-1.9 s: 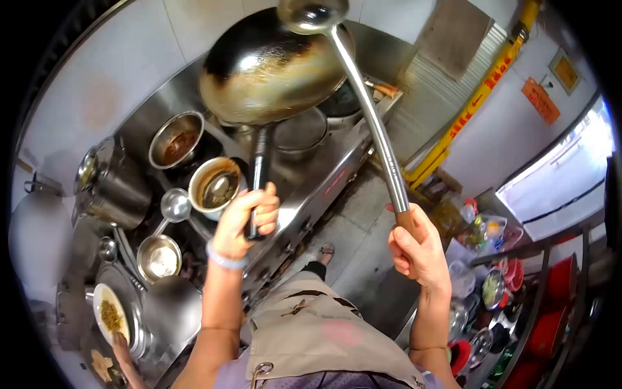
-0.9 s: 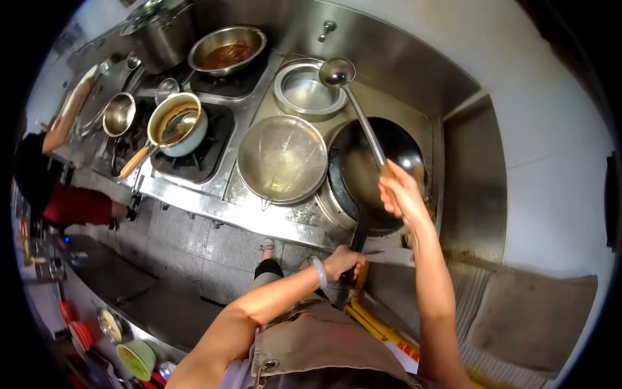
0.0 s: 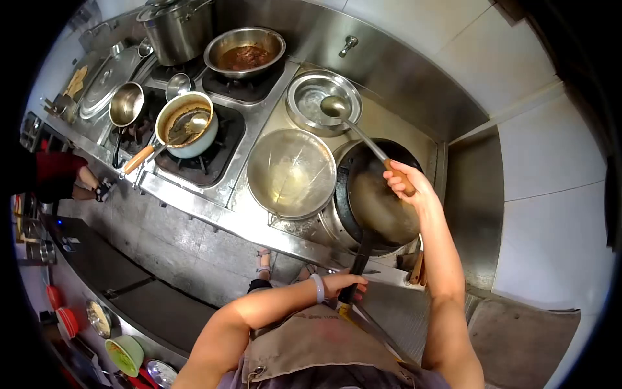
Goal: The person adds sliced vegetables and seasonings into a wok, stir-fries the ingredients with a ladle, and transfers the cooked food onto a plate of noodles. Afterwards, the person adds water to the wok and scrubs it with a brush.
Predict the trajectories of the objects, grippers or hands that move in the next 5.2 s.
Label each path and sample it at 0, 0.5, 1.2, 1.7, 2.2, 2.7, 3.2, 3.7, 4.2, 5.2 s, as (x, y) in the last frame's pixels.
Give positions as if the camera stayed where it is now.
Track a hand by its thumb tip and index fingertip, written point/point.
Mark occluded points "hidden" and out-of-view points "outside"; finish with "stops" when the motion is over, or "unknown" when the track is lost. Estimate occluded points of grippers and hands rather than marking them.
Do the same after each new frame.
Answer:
long steel ladle with wooden handle: (367, 142) (433, 188) (427, 219) (357, 135) (366, 139) (413, 168) (427, 237) (429, 265) (420, 265) (389, 256)
left hand: (364, 278)/(364, 280) (364, 277)/(365, 279) (363, 279)/(363, 280) (360, 275)/(358, 280) (356, 274)/(355, 278) (358, 280)/(357, 282) (363, 281)/(361, 284) (370, 285)/(365, 287) (375, 286)/(371, 287) (381, 271)/(381, 276)
right hand: (392, 161)/(387, 161) (472, 227)/(458, 217) (437, 290)/(446, 271) (376, 164)/(379, 146) (389, 153)/(384, 151) (449, 202)/(438, 192) (448, 272)/(446, 257) (452, 292)/(449, 275) (446, 287)/(435, 279) (419, 277)/(424, 275)

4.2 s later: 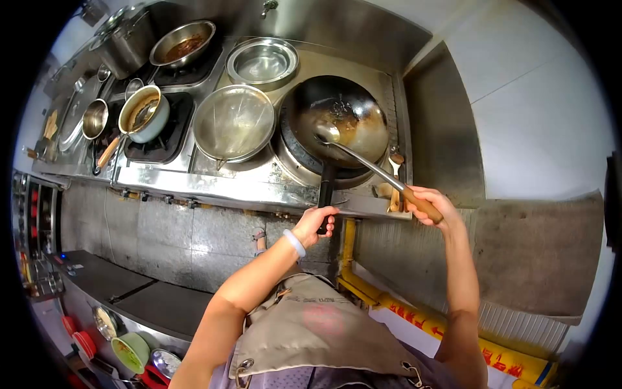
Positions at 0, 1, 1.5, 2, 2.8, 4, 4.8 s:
long steel ladle with wooden handle: (377, 170) (336, 166) (314, 146) (313, 150) (310, 144) (301, 142) (300, 143)
white scrub brush with wooden handle: (396, 177) (399, 182) (402, 184) (353, 140) (350, 137) (360, 125) (376, 134)
left hand: (336, 207)/(333, 209) (332, 184)/(334, 190) (285, 183)/(280, 172) (290, 178)/(285, 177) (287, 174)/(283, 169) (274, 168)/(273, 166) (263, 181)/(254, 174)
right hand: (416, 188)/(402, 184) (396, 198)/(402, 195) (405, 187)/(405, 186) (364, 139)/(361, 135) (360, 137)/(356, 136) (373, 130)/(368, 125) (381, 143)/(384, 134)

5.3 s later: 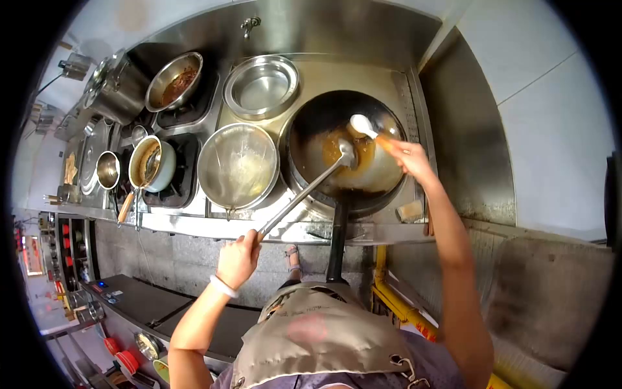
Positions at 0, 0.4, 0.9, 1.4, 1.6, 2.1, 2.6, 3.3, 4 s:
long steel ladle with wooden handle: (300, 197) (301, 197) (298, 189) (294, 190) (295, 182) (312, 193) (307, 197) (260, 111) (267, 112)
white scrub brush with wooden handle: (380, 139) (380, 158) (381, 157) (390, 154) (401, 156) (416, 171) (418, 182) (401, 183) (344, 164)
left hand: (258, 245)/(253, 237) (271, 250)/(265, 244) (271, 247)/(266, 252) (261, 248)/(253, 255) (271, 244)/(269, 255) (295, 220)/(305, 239) (286, 259)/(280, 248) (256, 116)/(260, 123) (349, 246)/(350, 251)
right hand: (391, 146)/(389, 138) (386, 165)/(388, 156) (397, 171)/(395, 162) (406, 165)/(402, 156) (412, 167)/(409, 160) (426, 191)/(423, 182) (428, 204)/(426, 192) (409, 205)/(412, 191) (352, 172)/(350, 161)

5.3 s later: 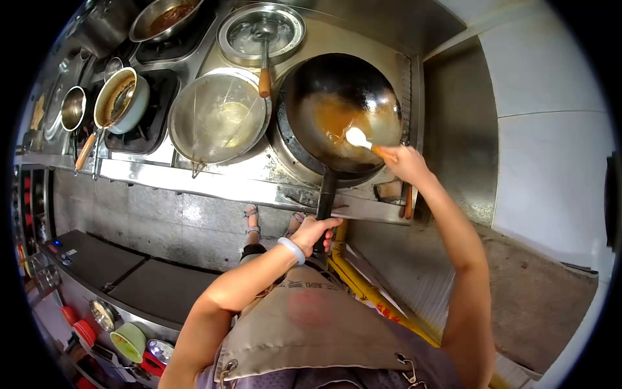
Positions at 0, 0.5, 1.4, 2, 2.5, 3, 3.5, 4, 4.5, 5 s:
black wok: (343, 114) (344, 111) (376, 63) (379, 53) (385, 53) (388, 55) (388, 56) stops
white scrub brush with wooden handle: (377, 151) (382, 146) (372, 55) (405, 68) (399, 58) (420, 81) (434, 95) (407, 80) (439, 87) (439, 105)
left hand: (341, 217)/(332, 226) (343, 217)/(334, 220) (345, 137)/(337, 135) (375, 98)/(368, 98) (380, 100)/(375, 101) (381, 103)/(376, 103) (381, 113)/(378, 116) (387, 115)/(384, 118) (392, 116)/(391, 118) (394, 119)/(391, 120)
right hand: (384, 159)/(378, 150) (392, 152)/(392, 140) (379, 65)/(379, 55) (405, 67)/(407, 70) (405, 61)/(405, 64) (420, 80)/(423, 85) (442, 94)/(445, 103) (423, 80)/(418, 82) (445, 91)/(447, 94) (450, 106)/(449, 112)

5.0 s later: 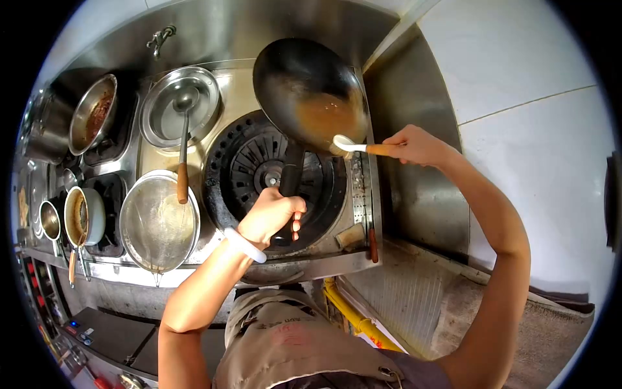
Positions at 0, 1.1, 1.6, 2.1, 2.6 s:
black wok: (311, 96) (303, 96) (287, 96) (276, 93) (276, 93)
white scrub brush with wooden handle: (370, 149) (353, 87) (292, 110) (292, 108) (310, 123)
left hand: (305, 202)/(301, 207) (278, 197)/(268, 199) (252, 207)/(246, 201) (244, 192)/(237, 190) (242, 191)/(239, 191)
right hand: (383, 148)/(386, 151) (366, 95)/(358, 86) (312, 113)/(303, 99) (307, 108)/(304, 103) (337, 114)/(337, 117)

